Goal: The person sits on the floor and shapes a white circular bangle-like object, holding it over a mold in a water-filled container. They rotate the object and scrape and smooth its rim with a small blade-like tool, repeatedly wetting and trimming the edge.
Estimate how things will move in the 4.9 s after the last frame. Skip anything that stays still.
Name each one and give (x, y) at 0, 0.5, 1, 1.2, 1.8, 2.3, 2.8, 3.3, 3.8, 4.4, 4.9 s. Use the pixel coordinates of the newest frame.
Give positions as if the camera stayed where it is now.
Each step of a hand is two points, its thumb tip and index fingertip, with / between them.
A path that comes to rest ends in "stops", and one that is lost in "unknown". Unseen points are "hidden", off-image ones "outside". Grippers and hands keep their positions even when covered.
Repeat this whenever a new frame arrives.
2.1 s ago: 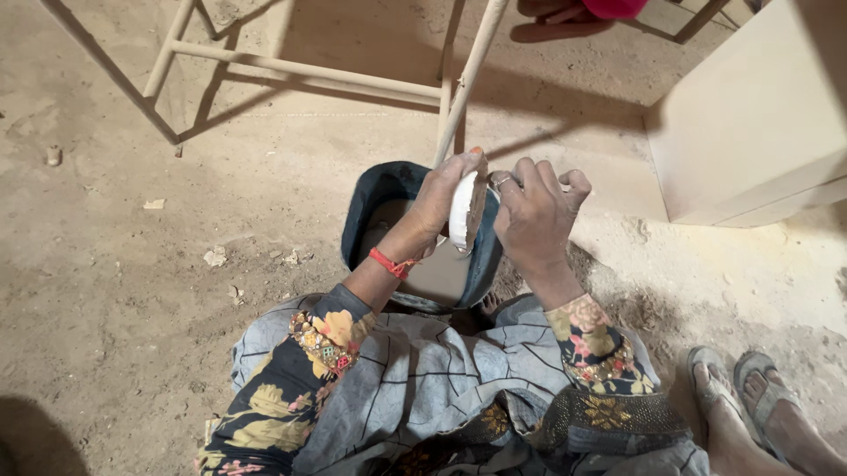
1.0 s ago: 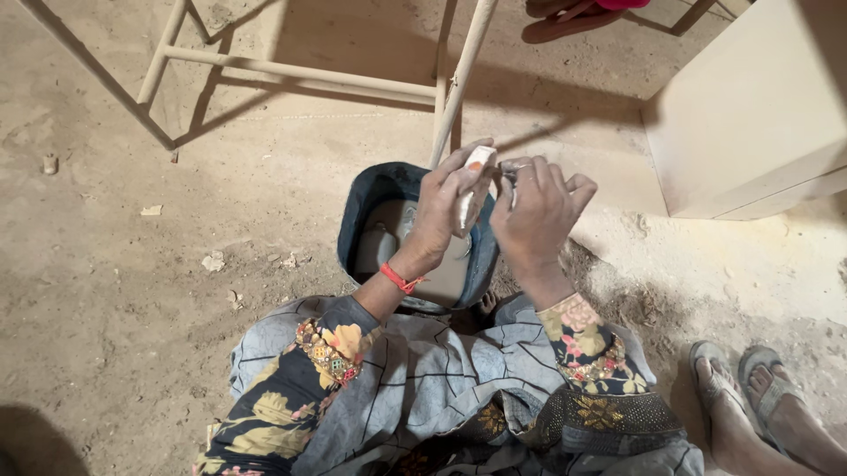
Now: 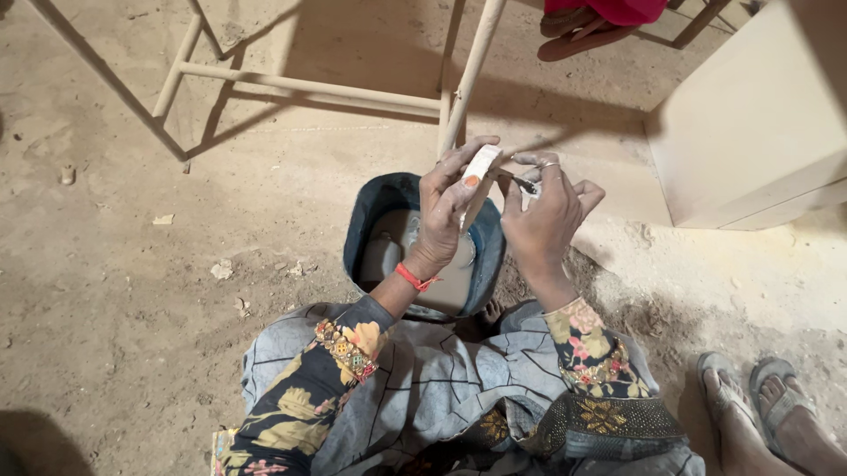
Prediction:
white round ceramic lid: (482, 182) (483, 179) (483, 180) (492, 173) (485, 171) (485, 171) (492, 164) (487, 167) (479, 176) (448, 160) (458, 166)
small thin scraping blade: (519, 181) (511, 194) (514, 193) (525, 186) (503, 199) (514, 180) (522, 174) (514, 185) (513, 195) (499, 190) (498, 194)
left hand: (471, 185)/(491, 142) (472, 185)/(492, 142) (477, 185)/(496, 141) (487, 191)/(507, 141) (474, 178)/(494, 131) (471, 174)/(495, 129) (479, 167)/(502, 118) (475, 171)/(500, 123) (463, 168)/(486, 127) (397, 135)/(441, 123) (405, 140)/(454, 131)
right hand: (510, 185)/(520, 166) (507, 191)/(514, 180) (496, 194)/(512, 182) (510, 186)/(526, 170) (515, 194)/(516, 182) (515, 183)/(521, 174) (519, 178)/(523, 172) (522, 181)/(522, 170) (511, 183)/(516, 173) (476, 191)/(474, 187) (468, 202)/(475, 180)

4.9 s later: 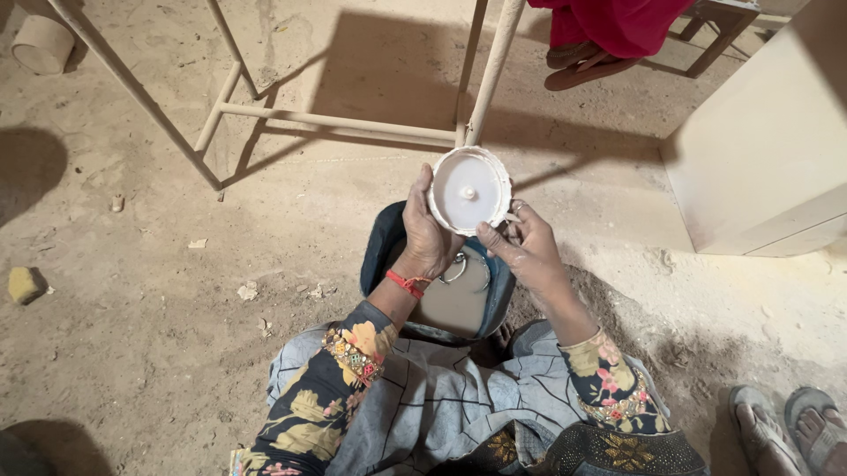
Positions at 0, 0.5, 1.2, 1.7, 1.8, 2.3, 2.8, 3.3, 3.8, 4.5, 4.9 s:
white round ceramic lid: (470, 192) (480, 236) (482, 235) (481, 250) (477, 242) (480, 260) (487, 232) (478, 259) (483, 225) (481, 223) (483, 216)
small thin scraping blade: (510, 218) (518, 206) (511, 237) (506, 217) (507, 219) (515, 234) (522, 248) (488, 221) hidden hidden (500, 226)
left hand: (419, 168)/(466, 159) (462, 179)/(502, 208) (473, 192)/(494, 204) (473, 199)/(494, 221) (469, 196)/(493, 213) (481, 202)/(506, 241) (493, 218)/(497, 213) (480, 204)/(501, 235) (490, 217)/(494, 190) (482, 230)/(497, 187) (483, 211)/(503, 174)
right hand: (480, 226)/(488, 206) (512, 202)/(518, 204) (510, 240)/(521, 242) (516, 221)/(513, 215) (519, 222)/(517, 220) (496, 232)/(498, 224) (517, 240)/(516, 244) (500, 236)/(500, 226) (505, 254)/(504, 251) (494, 263)/(484, 247) (513, 239)/(513, 233)

